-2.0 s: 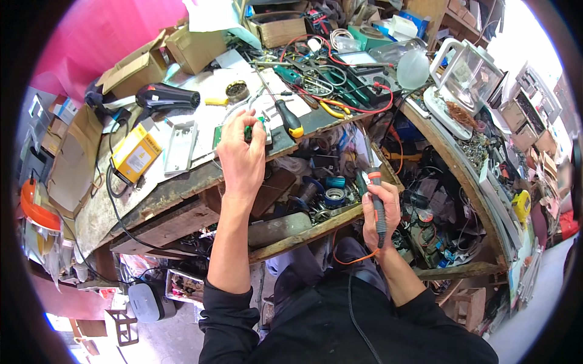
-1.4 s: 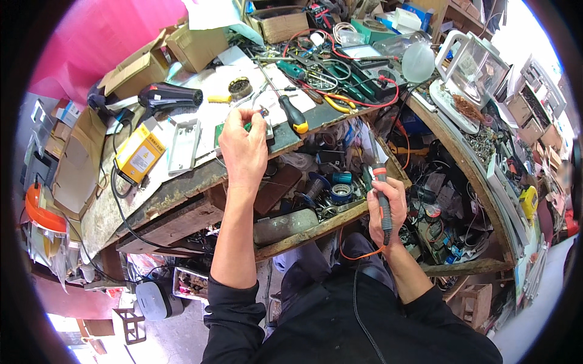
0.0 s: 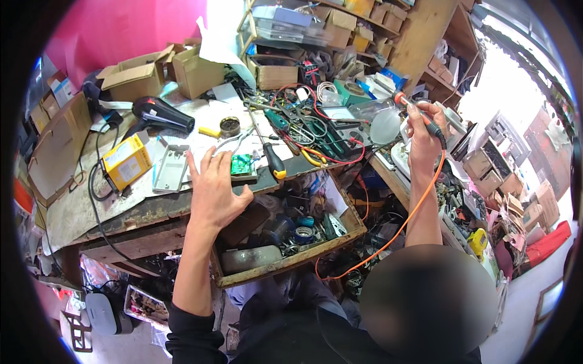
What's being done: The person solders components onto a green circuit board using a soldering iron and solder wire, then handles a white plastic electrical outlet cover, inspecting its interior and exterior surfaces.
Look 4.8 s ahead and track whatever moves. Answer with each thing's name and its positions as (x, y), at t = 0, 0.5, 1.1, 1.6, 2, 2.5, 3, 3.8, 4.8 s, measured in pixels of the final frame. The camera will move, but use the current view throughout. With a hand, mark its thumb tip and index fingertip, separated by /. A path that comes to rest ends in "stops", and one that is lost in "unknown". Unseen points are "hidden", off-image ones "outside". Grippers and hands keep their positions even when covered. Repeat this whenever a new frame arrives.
soldering iron with orange cord: (412, 109) (409, 132) (399, 130) (400, 142) (396, 124) (385, 61) (366, 56) (362, 65) (362, 65)
white plastic outlet cover: (171, 168) (171, 168) (171, 168) (171, 168) (171, 168) (171, 168) (163, 171) (171, 165) (244, 281)
left hand: (244, 186)/(226, 152) (244, 179)/(229, 151) (258, 171)/(234, 161) (166, 158)/(157, 160) (163, 163)/(157, 164) (164, 160)/(160, 160) (160, 161)/(156, 159) (160, 156)/(157, 151) (212, 252)/(221, 246)
right hand: (411, 106)/(416, 107) (410, 132)/(416, 132) (399, 132)/(406, 129) (399, 146)/(405, 141) (395, 124)/(404, 123) (384, 55)/(385, 60) (366, 49)/(370, 59) (307, 165)/(304, 152) (249, 274)/(241, 252)

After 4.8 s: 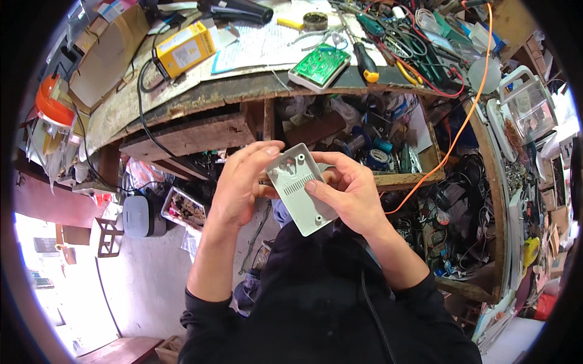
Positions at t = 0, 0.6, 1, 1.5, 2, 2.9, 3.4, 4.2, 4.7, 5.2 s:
white plastic outlet cover: (302, 189) (303, 199) (302, 201) (306, 204) (308, 209) (307, 212) (307, 211) (293, 213) (271, 259) (273, 248)
left hand: (271, 148)/(282, 146) (287, 175)/(286, 182) (290, 176)/(288, 185) (292, 179)/(290, 188) (292, 185)/(292, 189) (289, 185)/(290, 190) (287, 182)/(292, 189) (284, 194)/(285, 188) (255, 241)/(258, 237) (263, 244)/(263, 233)
right hand: (308, 185)/(306, 157) (308, 196)/(304, 170) (308, 198)/(304, 172) (308, 198)/(305, 169) (297, 189)/(293, 161) (294, 187)/(292, 168) (297, 188)/(296, 176) (292, 194)/(302, 171) (263, 242)/(263, 218) (268, 233)/(265, 217)

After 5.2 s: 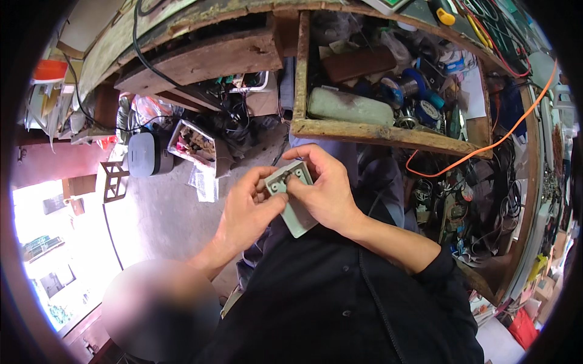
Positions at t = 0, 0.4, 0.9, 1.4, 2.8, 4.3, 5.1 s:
white plastic outlet cover: (293, 200) (292, 198) (290, 199) (280, 197) (276, 198) (267, 213) (273, 215)
left hand: (282, 194)/(282, 180) (289, 188)/(289, 163) (284, 186)/(293, 169) (276, 180)/(284, 171) (274, 180)/(275, 178) (271, 191)/(274, 188) (274, 196)/(273, 194)
right hand: (289, 181)/(288, 161) (292, 176)/(295, 163) (293, 175)/(296, 167) (294, 179)/(287, 163) (292, 186)/(289, 167) (283, 201)/(279, 186) (288, 204)/(283, 188)

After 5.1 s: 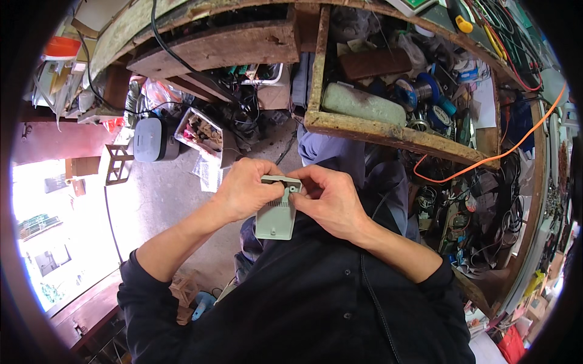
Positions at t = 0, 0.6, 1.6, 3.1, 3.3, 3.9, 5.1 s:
white plastic outlet cover: (277, 207) (280, 209) (279, 183) (363, 119) (371, 118) (382, 119) (387, 126)
left hand: (280, 188)/(279, 186) (282, 185)/(281, 190) (279, 190)/(275, 166) (360, 143)/(364, 126) (364, 140)/(372, 117) (380, 134)/(388, 120) (382, 139)/(398, 118)
right hand: (294, 197)/(289, 181) (295, 193)/(290, 180) (301, 199)/(296, 179) (377, 158)/(389, 148) (384, 149)/(397, 132) (398, 144)/(411, 125) (394, 146)/(416, 132)

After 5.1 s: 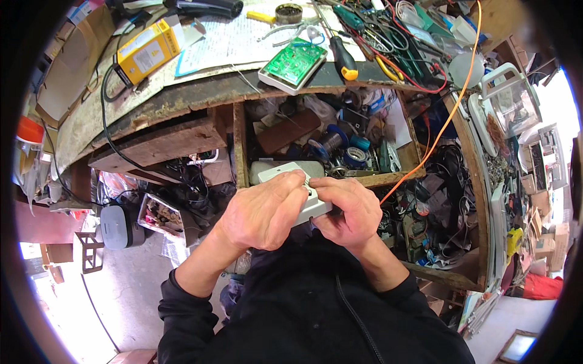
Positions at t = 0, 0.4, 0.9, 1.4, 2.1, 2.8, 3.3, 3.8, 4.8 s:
white plastic outlet cover: (297, 191) (295, 195) (302, 166) (292, 159) (298, 161) (303, 160) (363, 177) (368, 191) (353, 191)
left hand: (296, 201)/(301, 184) (295, 208)/(296, 194) (295, 176)/(292, 146) (280, 137)/(285, 134) (297, 169)/(299, 150) (312, 187)/(305, 151) (368, 209)/(357, 157) (374, 218)/(370, 171) (359, 214)/(351, 172)
right hand: (310, 202)/(320, 188) (308, 208)/(319, 195) (310, 172)/(321, 146) (306, 146)/(312, 136) (308, 161)/(307, 152) (313, 169)/(312, 158) (360, 177)/(363, 166) (373, 179)/(364, 164) (366, 178)/(351, 165)

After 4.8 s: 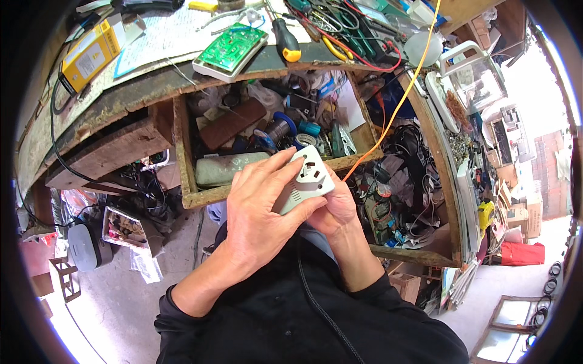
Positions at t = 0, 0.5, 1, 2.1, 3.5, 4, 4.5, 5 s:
white plastic outlet cover: (304, 180) (302, 181) (307, 187) (305, 189) (307, 195) (304, 205) (302, 245) (302, 255)
left hand: (313, 205)/(299, 160) (310, 206)/(297, 162) (315, 213)/(306, 168) (312, 214)/(303, 170) (313, 215)/(304, 172) (304, 199)/(306, 182) (303, 236)/(302, 220) (303, 247)/(304, 231)
right hand: (317, 165)/(300, 153) (313, 168)/(296, 157) (318, 183)/(310, 167) (319, 180)/(306, 164) (321, 182)/(314, 175) (321, 192)/(315, 187) (320, 226)/(311, 227) (316, 235)/(309, 234)

